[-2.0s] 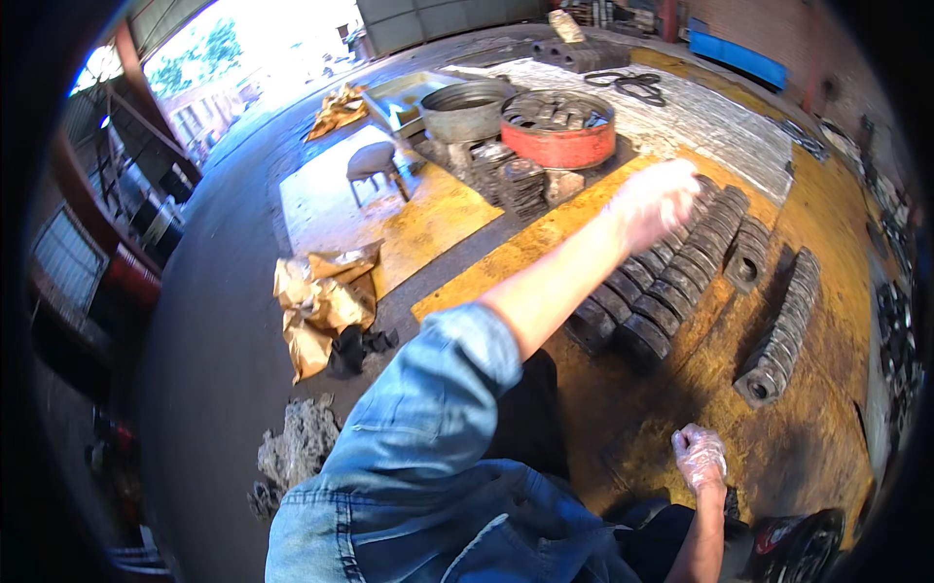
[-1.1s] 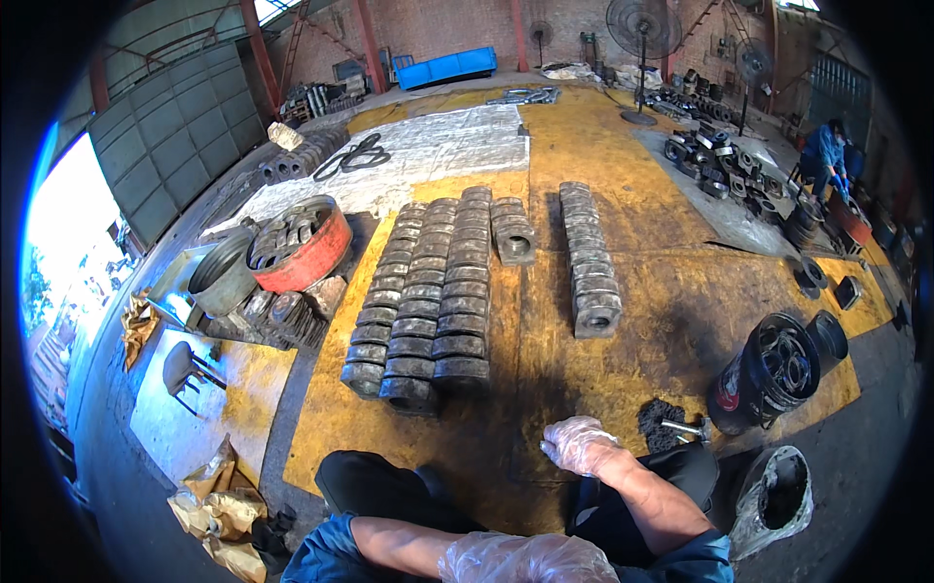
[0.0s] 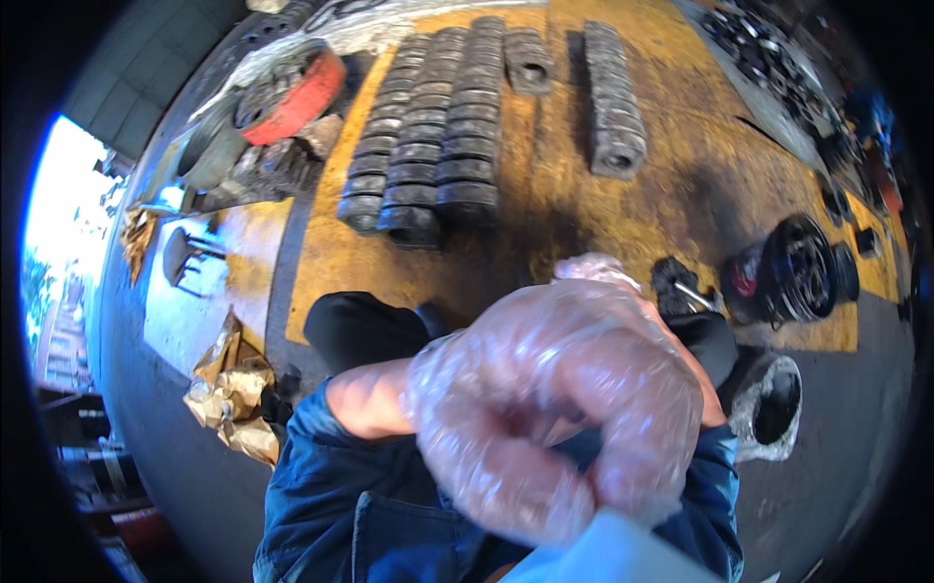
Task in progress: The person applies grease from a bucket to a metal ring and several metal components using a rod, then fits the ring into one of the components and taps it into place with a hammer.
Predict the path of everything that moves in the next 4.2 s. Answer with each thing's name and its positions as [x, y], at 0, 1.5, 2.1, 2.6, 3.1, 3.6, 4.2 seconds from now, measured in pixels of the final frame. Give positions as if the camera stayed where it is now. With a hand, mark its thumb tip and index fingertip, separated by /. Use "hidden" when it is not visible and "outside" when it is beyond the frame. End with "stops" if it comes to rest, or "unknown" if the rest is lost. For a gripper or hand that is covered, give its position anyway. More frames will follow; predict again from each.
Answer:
left hand: [549, 543]/[595, 506] [487, 546]/[518, 531] [524, 523]/[557, 516] [558, 511]/[590, 509] [298, 260]/[317, 214] [357, 399]/[362, 405] [354, 374]/[345, 381]
right hand: [554, 285]/[566, 286] [548, 287]/[557, 289] [548, 289]/[555, 292] [550, 291]/[552, 293] [552, 275]/[556, 273] [536, 285]/[539, 281] [526, 281]/[532, 277]

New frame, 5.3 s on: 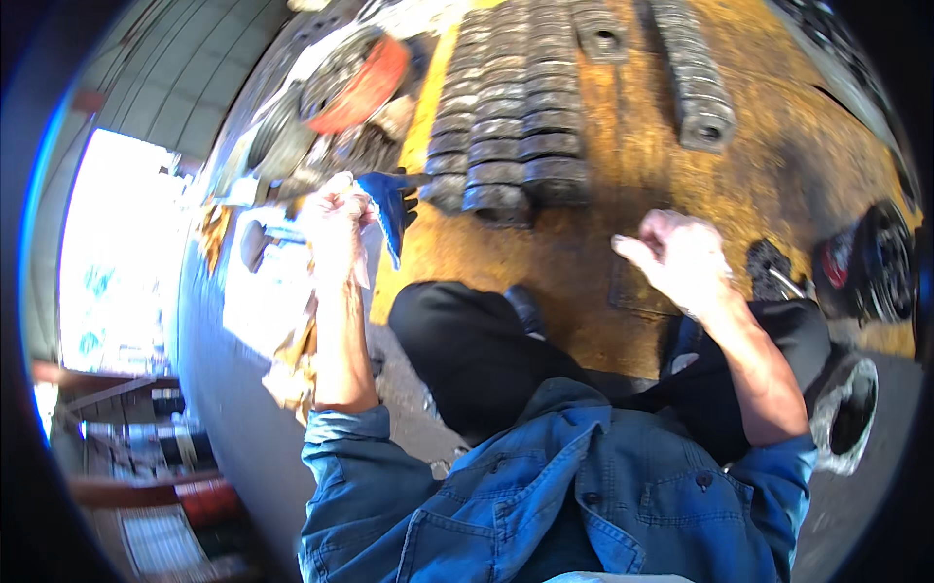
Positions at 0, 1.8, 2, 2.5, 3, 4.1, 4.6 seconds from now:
left hand: [360, 196]/[356, 184] [640, 267]/[649, 264] [634, 268]/[651, 258] [664, 278]/[667, 277] [668, 247]/[676, 246] [373, 319]/[357, 310] [433, 396]/[430, 394]
right hand: [622, 245]/[656, 246] [675, 269]/[676, 272] [686, 257]/[692, 266] [691, 251]/[704, 257] [654, 274]/[659, 275] [679, 239]/[676, 227] [656, 240]/[658, 236]

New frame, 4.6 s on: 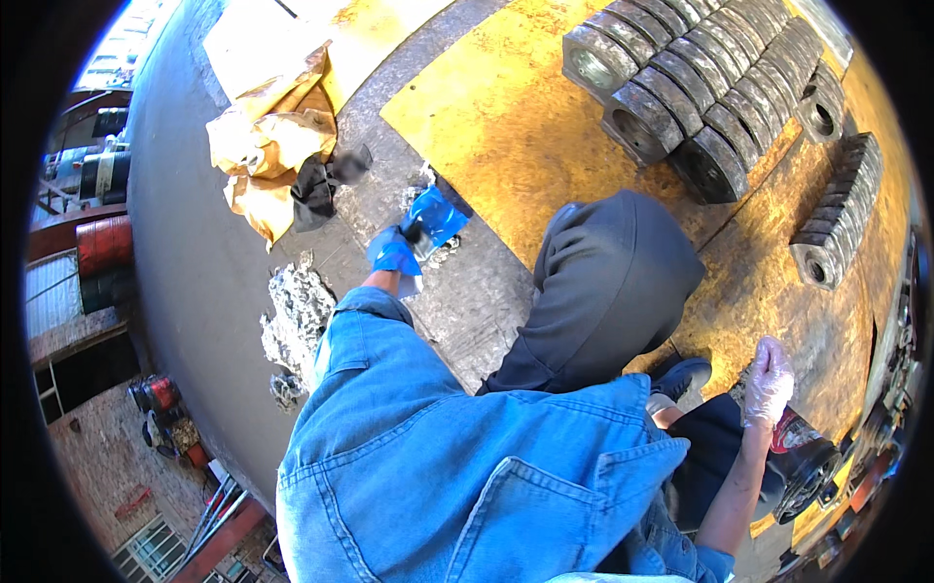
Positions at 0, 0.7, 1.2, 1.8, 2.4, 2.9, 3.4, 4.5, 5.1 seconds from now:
left hand: [402, 240]/[399, 234] [391, 43]/[387, 19] [891, 267]/[901, 247] [851, 308]/[866, 306] [852, 335]/[868, 338] [844, 341]/[860, 347] [837, 377]/[856, 387] [871, 400]/[862, 367] [888, 382]/[874, 368]
right hand: [766, 346]/[767, 340] [814, 389]/[827, 368] [842, 464]/[858, 457] [824, 427]/[830, 414] [804, 402]/[801, 402] [834, 398]/[840, 381] [832, 400]/[839, 374] [854, 392]/[857, 394] [860, 449]/[862, 427]

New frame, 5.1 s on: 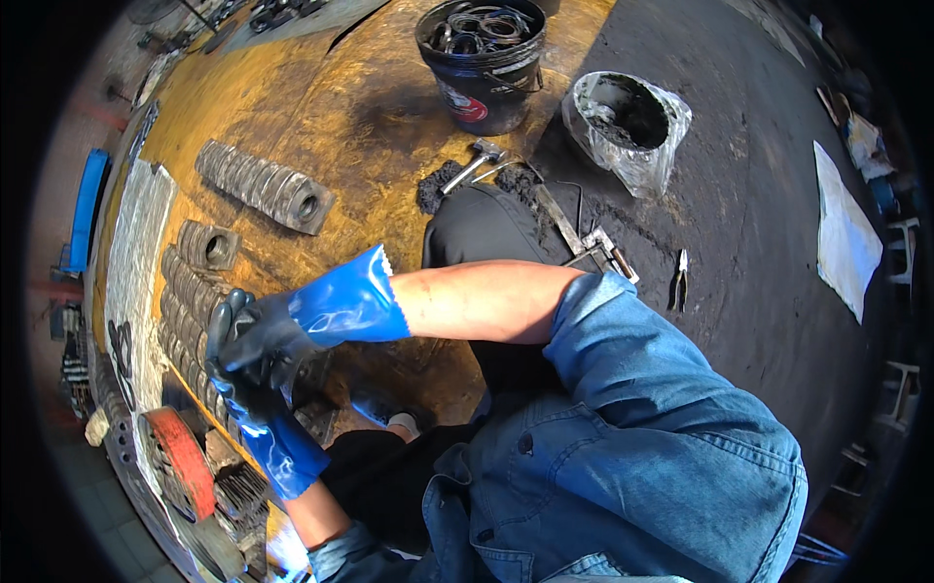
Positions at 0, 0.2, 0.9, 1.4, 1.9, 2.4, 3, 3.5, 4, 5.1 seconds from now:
flat metal bar tool with cross handle: [559, 222] [559, 222] [559, 222] [559, 222] [559, 222] [555, 133] [308, 161] [326, 195] [319, 203] [311, 212]
left hand: [201, 358]/[225, 305] [189, 366]/[202, 306] [192, 392]/[202, 363] [198, 390]/[212, 354] [191, 394]/[201, 356] [191, 394]/[201, 361] [192, 395]/[206, 364] [191, 406]/[205, 374] [194, 404]/[206, 376] [212, 379]/[232, 357]
right hand: [231, 346]/[232, 353] [215, 216]/[208, 257] [559, 256]/[559, 265] [570, 249]/[565, 255] [610, 231]/[606, 233] [571, 145]/[559, 140] [324, 170]/[322, 166] [337, 189]/[330, 190] [329, 192]/[321, 196] [317, 204]/[317, 205]

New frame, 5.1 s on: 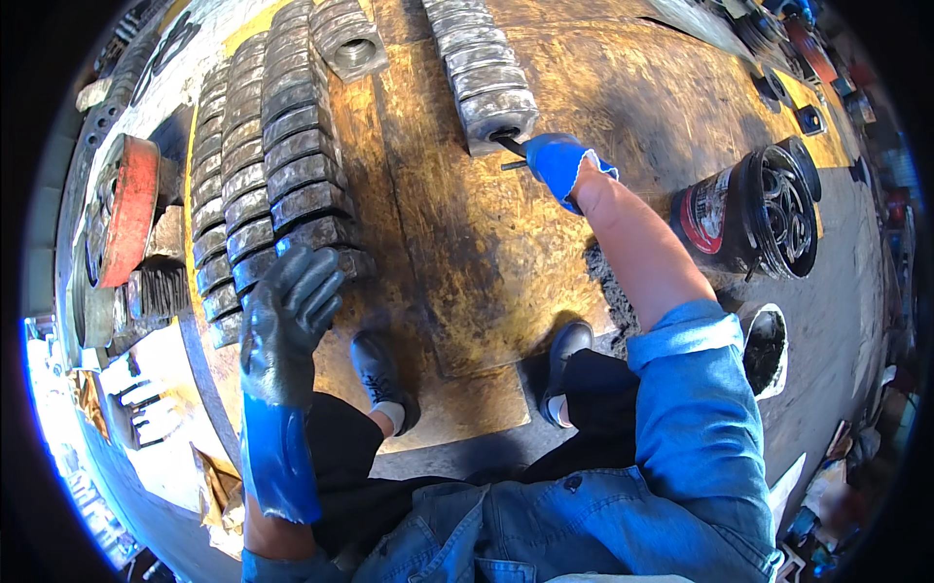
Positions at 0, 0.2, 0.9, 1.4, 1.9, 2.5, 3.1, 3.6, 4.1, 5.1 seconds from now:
flat metal bar tool with cross handle: [517, 150] [522, 154] [521, 153] [513, 165] [509, 213] [497, 283] [484, 290] [487, 290] [480, 264] [476, 288]
arched metal block with round bore: [499, 122] [499, 122] [507, 121] [500, 122] [493, 162] [492, 244] stops
left hand: [261, 287]/[304, 249] [349, 277]/[372, 268] [457, 124]/[491, 122] [458, 124]/[492, 115] [459, 160]/[478, 163] [460, 253]/[490, 265] [468, 324]/[470, 273] [489, 315]/[488, 287] [482, 290]/[484, 270] [474, 311]/[496, 287]
right hand: [540, 159]/[535, 157] [539, 166]/[537, 162] [548, 164]/[527, 137] [531, 171]/[522, 167] [525, 234]/[521, 230] [526, 321]/[526, 319] [501, 323]/[501, 315] [518, 311]/[519, 295] [701, 332]/[697, 343] [631, 257]/[621, 249]

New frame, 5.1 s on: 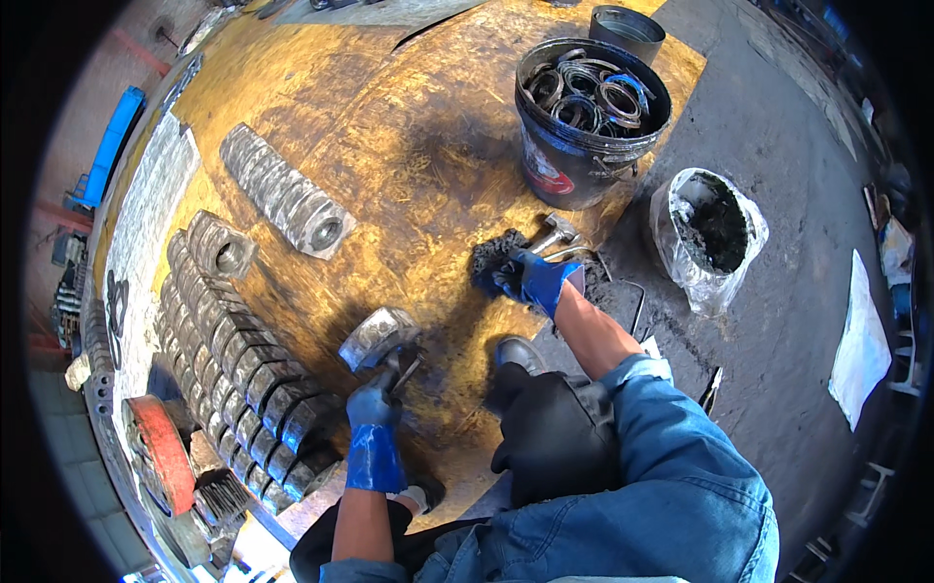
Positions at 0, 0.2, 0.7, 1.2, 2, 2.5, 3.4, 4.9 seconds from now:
steel hammer: [552, 236] [564, 239] [593, 255] [459, 130] [454, 406] [458, 391] [469, 382] [491, 279]
left hand: [398, 392]/[400, 365] [405, 389]/[406, 362] [408, 385]/[411, 375] [407, 377]/[411, 370] [408, 375]/[409, 365] [414, 392]/[414, 384] [408, 382]/[411, 368] [426, 379]/[426, 367]
right hand: [519, 250]/[503, 252] [542, 258]/[538, 262] [591, 249]/[588, 267] [508, 283]/[497, 290] [447, 433]/[448, 427] [460, 412]/[470, 405] [486, 387]/[479, 381] [439, 376]/[435, 365]

